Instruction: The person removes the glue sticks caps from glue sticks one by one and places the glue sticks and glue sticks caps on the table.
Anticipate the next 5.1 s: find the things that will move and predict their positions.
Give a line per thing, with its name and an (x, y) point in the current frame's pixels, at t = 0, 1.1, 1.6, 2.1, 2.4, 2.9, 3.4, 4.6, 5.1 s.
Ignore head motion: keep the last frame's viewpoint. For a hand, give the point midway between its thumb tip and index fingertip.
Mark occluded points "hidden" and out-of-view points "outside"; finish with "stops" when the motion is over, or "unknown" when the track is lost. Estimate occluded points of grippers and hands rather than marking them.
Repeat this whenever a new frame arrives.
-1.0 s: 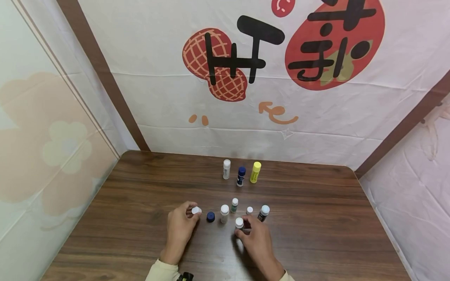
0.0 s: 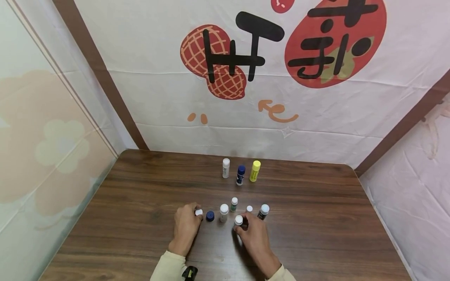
yellow glue stick cap: (257, 164) (257, 164) (257, 164) (257, 164) (257, 164) (257, 164) (256, 165) (262, 164) (269, 165)
right hand: (228, 223) (231, 225) (247, 213) (261, 193) (264, 183) (254, 171) (249, 167) (250, 164) (258, 166)

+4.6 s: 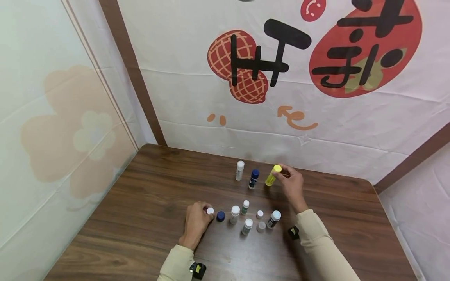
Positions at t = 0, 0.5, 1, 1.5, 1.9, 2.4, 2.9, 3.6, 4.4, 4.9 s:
yellow glue stick: (272, 177) (279, 180) (282, 191) (277, 197) (273, 207) (265, 219) (250, 230) (242, 239) (234, 233) (229, 232)
yellow glue stick cap: (277, 169) (286, 171) (292, 184) (290, 191) (286, 201) (280, 212) (264, 224) (256, 233) (274, 225) (298, 210)
left hand: (203, 213) (203, 213) (203, 215) (203, 213) (202, 216) (215, 221) (238, 231) (243, 235) (233, 234) (226, 231)
right hand: (266, 168) (274, 171) (280, 182) (277, 190) (273, 200) (267, 210) (251, 222) (244, 231) (263, 224) (288, 208)

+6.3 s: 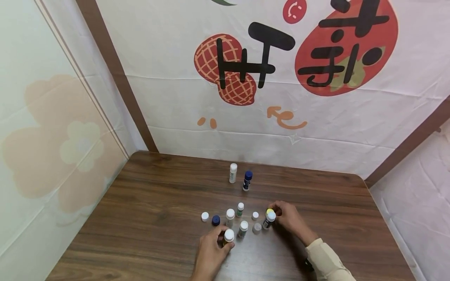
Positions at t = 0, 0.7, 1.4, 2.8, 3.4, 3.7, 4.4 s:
dark blue glue stick: (247, 183) (247, 183) (247, 183) (242, 183) (247, 182) (253, 182) (257, 200)
dark blue glue stick cap: (249, 174) (249, 174) (249, 174) (245, 175) (252, 173) (259, 174) (268, 191)
right hand: (263, 213) (263, 213) (263, 213) (238, 175) (243, 175) (251, 175) (260, 192)

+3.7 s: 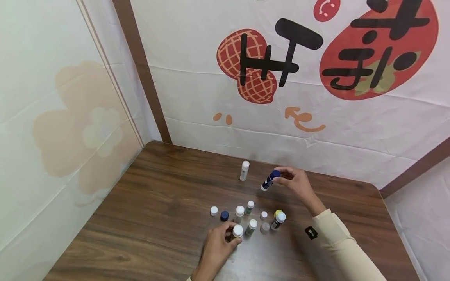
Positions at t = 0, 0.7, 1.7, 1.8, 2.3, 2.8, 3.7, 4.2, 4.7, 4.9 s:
dark blue glue stick: (269, 182) (273, 200) (250, 242) (249, 244) (247, 248) (228, 233) (222, 230) (223, 230) stops
dark blue glue stick cap: (276, 174) (286, 192) (266, 234) (265, 237) (264, 244) (284, 236) stops
left hand: (231, 233) (231, 232) (245, 243) (246, 245) (247, 248) (227, 231) (219, 231) (219, 231) (221, 229) (211, 222)
right hand: (264, 175) (274, 193) (254, 234) (253, 236) (254, 242) (272, 233) (271, 238) stops

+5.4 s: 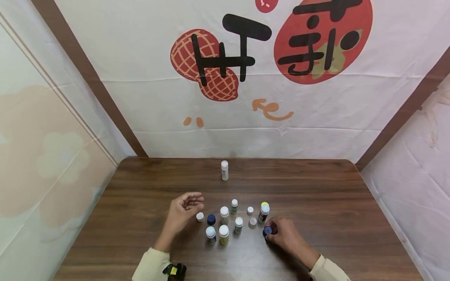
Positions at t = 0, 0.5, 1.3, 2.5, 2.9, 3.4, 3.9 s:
white glue stick: (225, 170) (225, 170) (226, 169) (223, 170) (225, 170) (235, 173) (245, 177)
left hand: (193, 200) (206, 185) (215, 172) (216, 169) (219, 170) (229, 174) (237, 180)
right hand: (258, 233) (259, 231) (259, 229) (259, 229) (269, 221) (251, 181) (235, 173)

